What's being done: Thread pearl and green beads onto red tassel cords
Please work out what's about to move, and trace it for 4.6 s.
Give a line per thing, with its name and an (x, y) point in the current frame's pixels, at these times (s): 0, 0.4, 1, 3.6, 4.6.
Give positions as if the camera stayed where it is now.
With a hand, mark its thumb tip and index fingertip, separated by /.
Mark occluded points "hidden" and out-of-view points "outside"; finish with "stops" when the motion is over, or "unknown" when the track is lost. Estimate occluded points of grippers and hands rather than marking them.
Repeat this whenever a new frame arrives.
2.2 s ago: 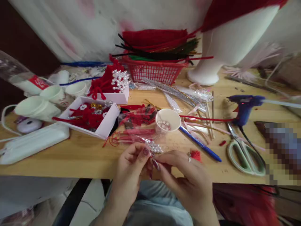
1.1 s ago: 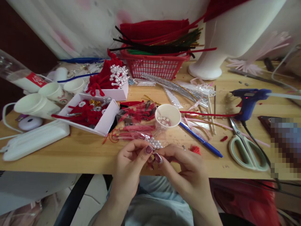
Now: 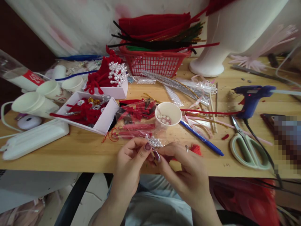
red tassel with cord: (195, 150) (195, 149) (197, 151) (120, 156) (119, 157)
blue hot glue gun: (252, 98) (252, 98) (252, 98) (223, 203) (204, 202)
left hand: (156, 142)/(150, 146) (153, 140)/(147, 145) (150, 145)/(152, 149) (166, 158)/(171, 164) (171, 157)/(170, 162)
right hand: (159, 156)/(155, 159) (160, 154)/(155, 157) (165, 152)/(155, 153) (267, 213)/(234, 204) (239, 219)/(220, 210)

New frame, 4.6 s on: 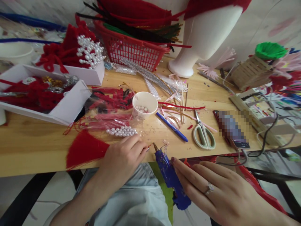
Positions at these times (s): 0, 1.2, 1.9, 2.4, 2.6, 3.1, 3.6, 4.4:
blue hot glue gun: (170, 176) (167, 176) (167, 176) (174, 177) (167, 179) (169, 180) (173, 182) (214, 101)
left hand: (146, 144)/(145, 150) (144, 145)/(144, 150) (144, 145)/(144, 150) (144, 146)/(144, 150) (144, 146)/(143, 150) (143, 145)/(142, 151) (141, 144)/(141, 151) (136, 143)/(138, 149)
right hand: (194, 184)/(182, 182) (194, 181)/(182, 180) (195, 182)/(182, 181) (192, 177)/(183, 176) (194, 182)/(181, 180) (192, 178)/(181, 179) (192, 176)/(179, 173) (202, 98)/(208, 104)

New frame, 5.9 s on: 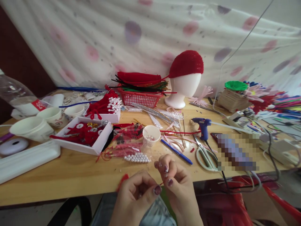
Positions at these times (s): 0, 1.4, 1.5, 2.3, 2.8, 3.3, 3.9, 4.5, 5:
red tassel with cord: (124, 180) (146, 188) (142, 191) (148, 185) (145, 184) (148, 187) (146, 179) (131, 179) (129, 177)
white pearl bead: hidden hidden hidden hidden hidden hidden (133, 151) (127, 165) (124, 165)
left hand: (164, 184)/(156, 196) (159, 182)/(156, 187) (154, 185)/(151, 180) (147, 172)/(149, 182) (129, 145)/(133, 156) (133, 155)/(134, 163) (133, 148)/(130, 147) (124, 164)/(126, 163) (122, 166)/(121, 162)
right hand: (167, 180)/(167, 181) (157, 173)/(156, 173) (155, 177)/(154, 178) (149, 180)/(147, 183) (142, 176)/(139, 181) (141, 173)/(138, 179) (145, 169)/(143, 176) (132, 171)/(129, 176) (131, 171)/(130, 178)

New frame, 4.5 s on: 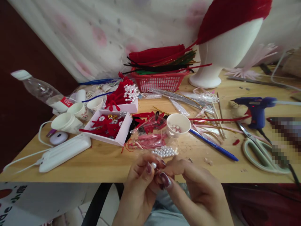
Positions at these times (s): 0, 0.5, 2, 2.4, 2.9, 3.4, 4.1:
red tassel with cord: (162, 186) (159, 183) (163, 185) (161, 186) (160, 187) (159, 189) (158, 193)
white pearl bead: (154, 166) (151, 165) (160, 169) (159, 173) (157, 175) (154, 176) (153, 184)
left hand: (151, 165)/(152, 162) (149, 167)/(147, 160) (160, 166)/(150, 154) (161, 171)/(149, 159) (158, 175)/(149, 162) (155, 176)/(146, 164) (154, 183)/(142, 167)
right hand: (162, 175)/(159, 182) (161, 174)/(161, 185) (163, 171)/(154, 171) (167, 173)/(165, 166) (170, 178)/(166, 168) (170, 178)/(163, 178) (173, 188)/(172, 199)

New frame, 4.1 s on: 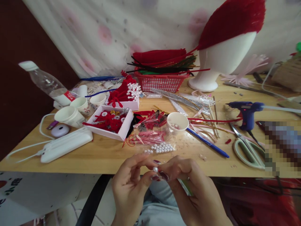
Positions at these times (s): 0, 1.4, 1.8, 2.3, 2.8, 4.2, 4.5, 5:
red tassel with cord: (160, 178) (187, 191) (206, 147) (182, 144) stops
white pearl bead: (155, 169) (189, 154) (194, 130) (165, 153) (162, 154) (163, 155) stops
left hand: (156, 169)/(145, 156) (189, 154)/(191, 147) (186, 133)/(196, 131) (162, 154)/(165, 153) (162, 153)/(162, 151) (162, 155)/(160, 148) (162, 156)/(162, 151) (161, 156)/(162, 151)
right hand: (172, 175)/(172, 183) (203, 161)/(216, 179) (209, 135)/(211, 144) (177, 157)/(169, 154) (171, 157)/(166, 154) stops

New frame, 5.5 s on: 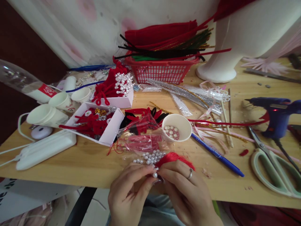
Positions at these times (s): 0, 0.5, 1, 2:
left hand: (152, 175)/(156, 172) (155, 175)/(154, 179) (151, 172)/(160, 175) (154, 175)/(156, 178)
right hand: (167, 177)/(155, 177) (166, 176)/(155, 181) (164, 174)/(151, 176) (167, 180)/(158, 189)

